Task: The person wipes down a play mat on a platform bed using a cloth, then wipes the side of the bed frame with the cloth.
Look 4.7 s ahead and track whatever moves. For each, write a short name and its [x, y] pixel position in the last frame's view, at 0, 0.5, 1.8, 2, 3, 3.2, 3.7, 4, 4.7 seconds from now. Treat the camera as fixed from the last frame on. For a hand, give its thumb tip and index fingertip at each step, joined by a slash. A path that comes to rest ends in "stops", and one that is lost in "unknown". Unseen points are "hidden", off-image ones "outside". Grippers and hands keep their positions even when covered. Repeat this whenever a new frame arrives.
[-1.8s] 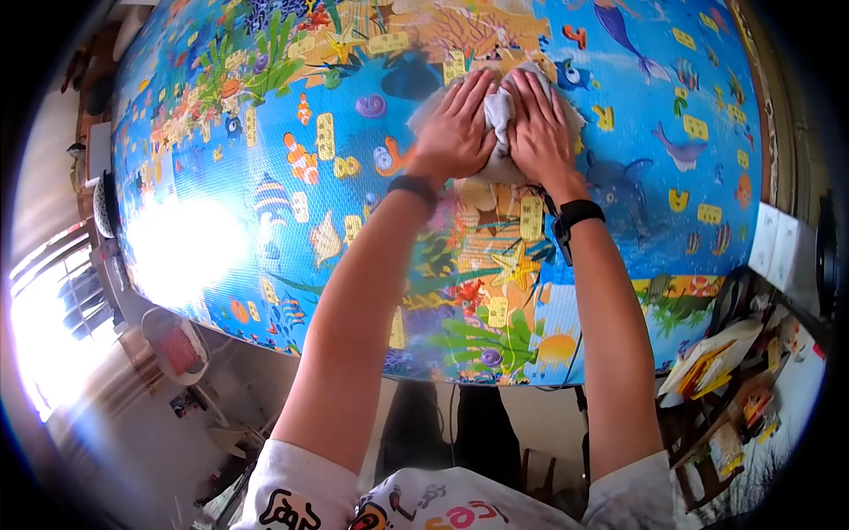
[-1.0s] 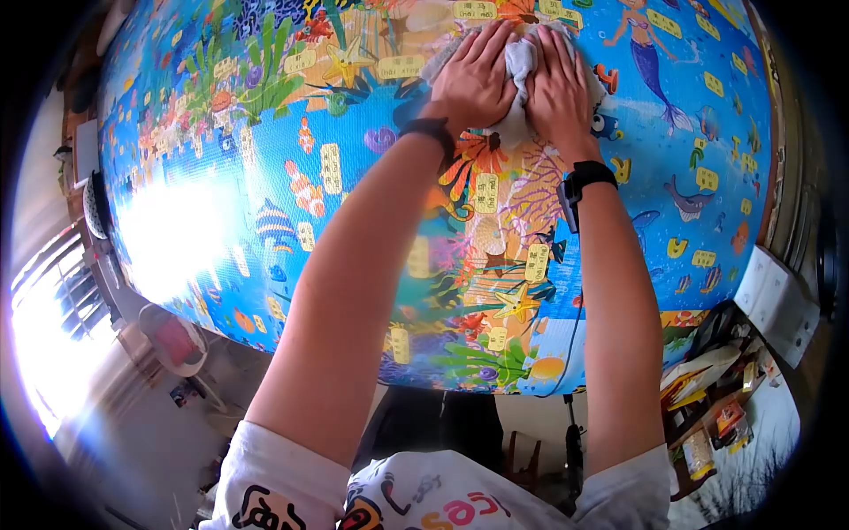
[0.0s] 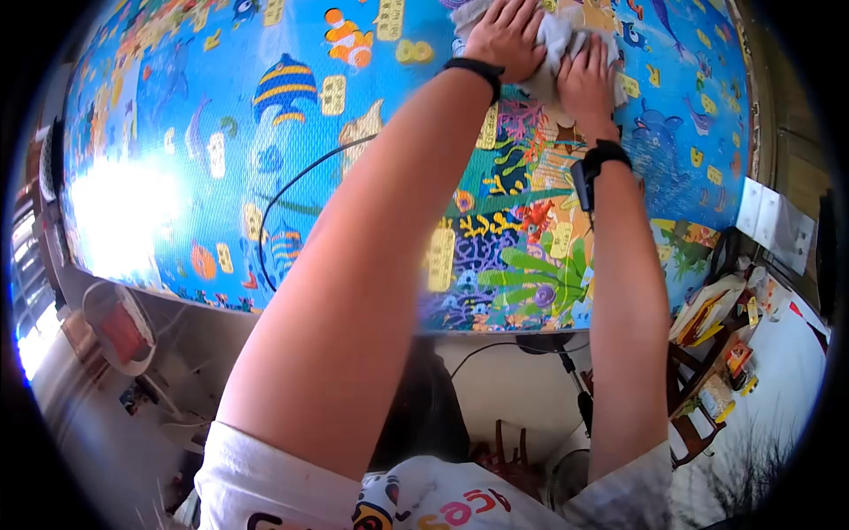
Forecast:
light gray cloth: [549, 53] [450, 261] [471, 12] outside [416, 119] [448, 207] [594, 268] [629, 202] [662, 78]
left hand: [536, 51]/[532, 15] [438, 277]/[432, 239] [460, 12]/outside outside [397, 129]/[372, 86] [433, 231]/[407, 193] [571, 285]/[578, 246] [612, 215]/[625, 176] [653, 81]/[658, 50]
right hand: [562, 54]/[584, 33] [469, 259]/[489, 226] [482, 23]/outside outside [439, 104]/[464, 70] [465, 204]/[480, 161] [602, 271]/[624, 245] [636, 205]/[656, 181] [667, 81]/[677, 64]

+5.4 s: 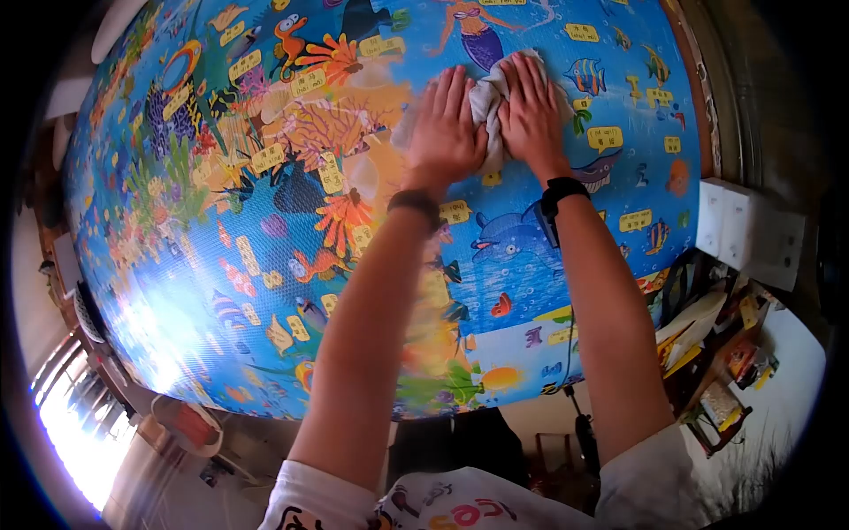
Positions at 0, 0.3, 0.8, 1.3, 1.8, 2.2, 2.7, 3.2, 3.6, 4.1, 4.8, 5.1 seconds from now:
light gray cloth: [487, 107] [488, 106] [487, 105] [618, 110] [665, 113] [662, 152] [601, 207] [524, 274] [504, 361] [542, 375] [627, 266] [658, 222]
left hand: [477, 122]/[468, 77] [479, 121]/[470, 78] [478, 121]/[470, 79] [619, 125]/[614, 89] [657, 115]/[653, 83] [659, 158]/[658, 122] [595, 207]/[604, 168] [514, 277]/[508, 240] [496, 360]/[493, 341] [532, 382]/[528, 364] [622, 277]/[629, 244] [653, 233]/[662, 205]
right hand: [500, 98]/[503, 63] [501, 94]/[504, 61] [497, 95]/[506, 65] [628, 102]/[641, 84] [680, 114]/[690, 104] [672, 154]/[687, 148] [622, 207]/[652, 205] [545, 274]/[581, 264] [515, 364]/[544, 355] [562, 363]/[588, 359] [642, 255]/[665, 245] [667, 212]/[685, 200]

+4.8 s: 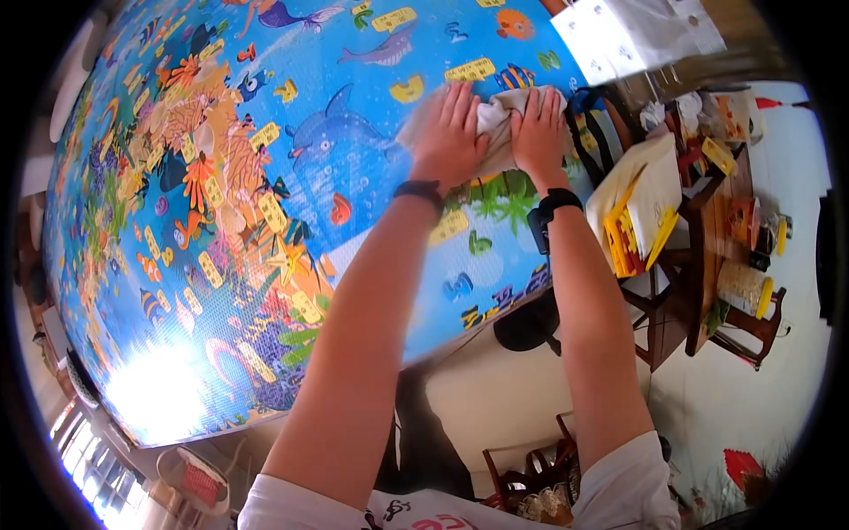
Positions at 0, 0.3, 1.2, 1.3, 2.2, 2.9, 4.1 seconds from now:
light gray cloth: [494, 126] [511, 70] [520, 79] [519, 97] [556, 96] [480, 104] [161, 297]
left hand: [485, 135]/[472, 95] [504, 78]/[498, 47] [510, 91]/[506, 59] [509, 113]/[507, 80] [552, 93]/[546, 64] [467, 119]/[457, 78] [163, 306]/[145, 302]
right hand: [512, 112]/[534, 89] [521, 60]/[536, 41] [533, 81]/[549, 59] [533, 103]/[550, 82] [574, 97]/[572, 103] [505, 95]/[527, 77] [158, 286]/[144, 264]

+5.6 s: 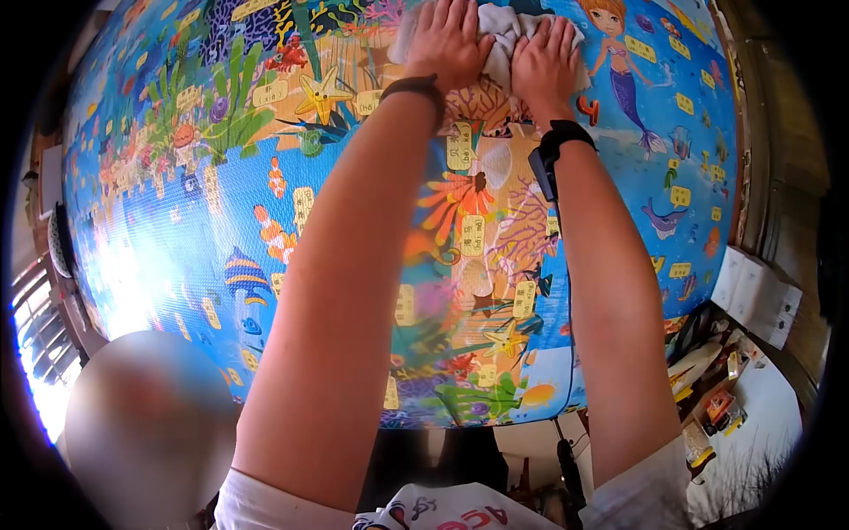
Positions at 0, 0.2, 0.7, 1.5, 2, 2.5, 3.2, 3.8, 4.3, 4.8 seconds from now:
light gray cloth: [499, 36] [500, 31] [499, 26] [434, 197] [389, 55] [388, 20] [278, 158] [277, 71] [245, 107] [204, 200]
left hand: [488, 37]/outside [490, 28]/outside [497, 28]/outside [413, 210]/[404, 161] [382, 60]/[363, 25] [381, 18]/outside [255, 160]/[242, 117] [261, 68]/[249, 36] [229, 112]/[211, 83] [201, 205]/[180, 175]
right hand: [523, 36]/[547, 16] [527, 31]/[549, 14] [516, 21]/[542, 1] [452, 207]/[464, 162] [404, 63]/[422, 24] [403, 20]/outside [311, 140]/[329, 103] [297, 58]/[312, 26] [264, 103]/[277, 71] [216, 192]/[213, 157]

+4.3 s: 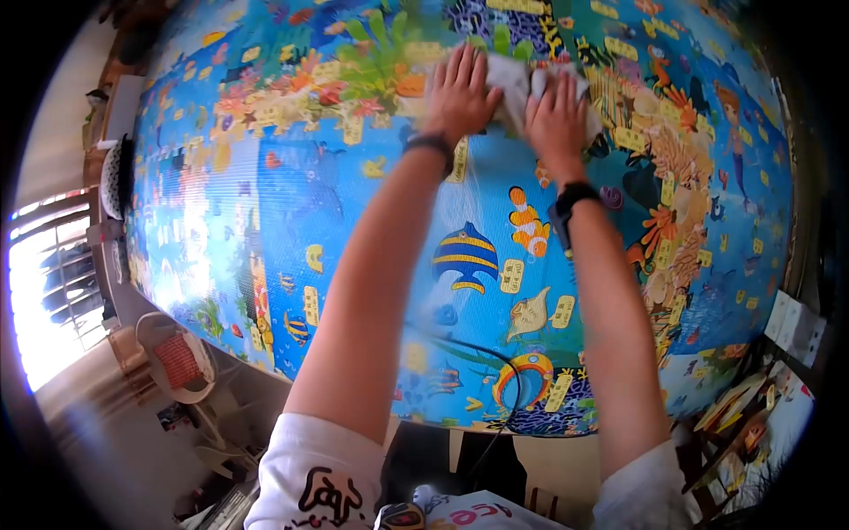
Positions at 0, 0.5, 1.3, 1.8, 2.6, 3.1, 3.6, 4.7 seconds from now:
light gray cloth: [513, 91] [444, 162] [419, 42] [398, 79] [338, 72] [349, 48] [271, 140] [280, 57]
left hand: [500, 88]/[481, 51] [431, 167]/[415, 125] [413, 41]/[403, 13] [382, 81]/[373, 50] [332, 72]/[322, 44] [338, 50]/[325, 26] [266, 149]/[253, 117] [271, 60]/[269, 36]
right hand: [532, 97]/[550, 76] [465, 159]/[478, 122] [430, 40]/[445, 18] [413, 76]/[430, 51] [352, 68]/[362, 40] [358, 45]/[367, 18] [283, 136]/[289, 107] [287, 62]/[298, 39]

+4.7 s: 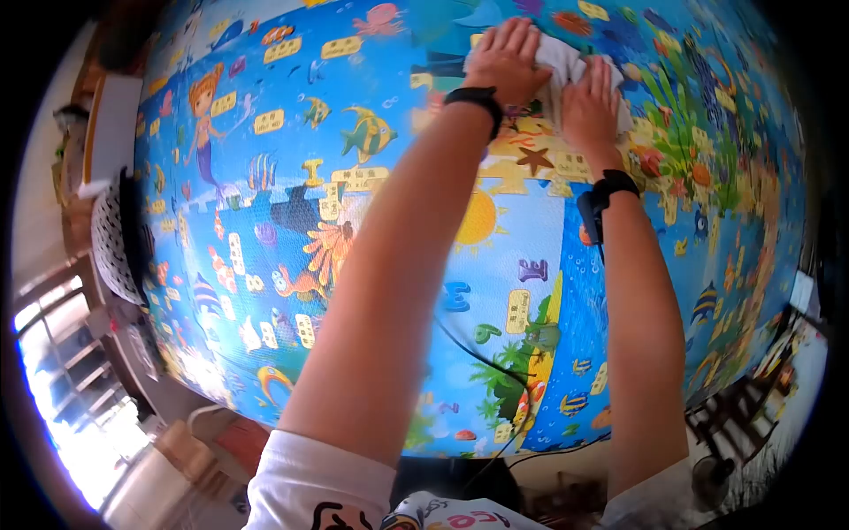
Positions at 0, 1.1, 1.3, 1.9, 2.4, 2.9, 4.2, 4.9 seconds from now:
light gray cloth: [557, 72] [390, 248] [377, 207] [348, 101] [355, 58] [316, 195] [325, 440] [324, 441]
left hand: [551, 71]/[536, 29] [373, 258]/[340, 222] [364, 213]/[330, 174] [340, 102]/[319, 72] [343, 73]/[324, 49] [294, 215]/[273, 184] [316, 442]/[298, 431] [316, 443]/[304, 431]
right hand: [567, 83]/[587, 60] [409, 242]/[413, 199] [397, 198]/[397, 155] [359, 95]/[364, 60] [368, 56]/[382, 28] [331, 189]/[348, 152] [338, 441]/[334, 435] [338, 443]/[331, 435]

